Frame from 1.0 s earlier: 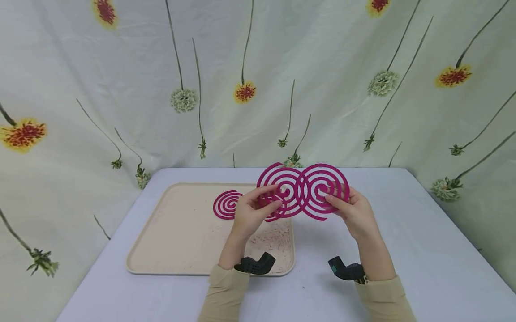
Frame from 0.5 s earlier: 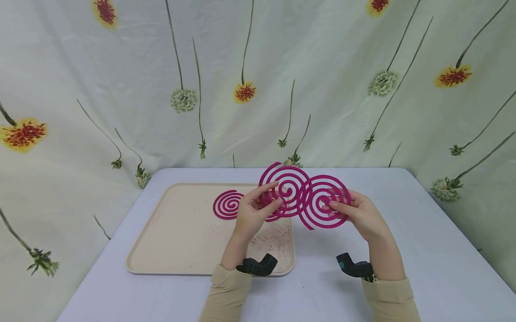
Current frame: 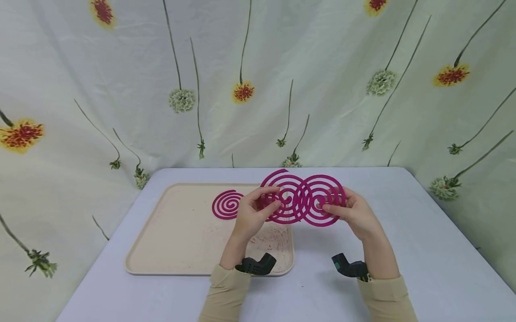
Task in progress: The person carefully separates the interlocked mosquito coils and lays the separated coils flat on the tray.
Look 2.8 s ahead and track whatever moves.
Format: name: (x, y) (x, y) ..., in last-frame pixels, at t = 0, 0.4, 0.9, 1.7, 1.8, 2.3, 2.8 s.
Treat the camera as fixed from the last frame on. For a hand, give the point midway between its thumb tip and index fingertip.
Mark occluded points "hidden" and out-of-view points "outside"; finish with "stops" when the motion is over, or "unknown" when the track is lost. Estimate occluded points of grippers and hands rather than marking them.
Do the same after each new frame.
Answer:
magenta spiral mosquito coil: (285, 197) (284, 201) (282, 199) (271, 197) (268, 199) (254, 202) (238, 214)
magenta spiral mosquito coil: (321, 200) (325, 201) (323, 193) (321, 189) (319, 190) (299, 190) (280, 209)
left hand: (269, 196) (266, 191) (260, 186) (248, 185) (246, 185) (234, 189) (220, 199)
right hand: (313, 197) (317, 199) (313, 193) (323, 185) (326, 186) (310, 187) (288, 204)

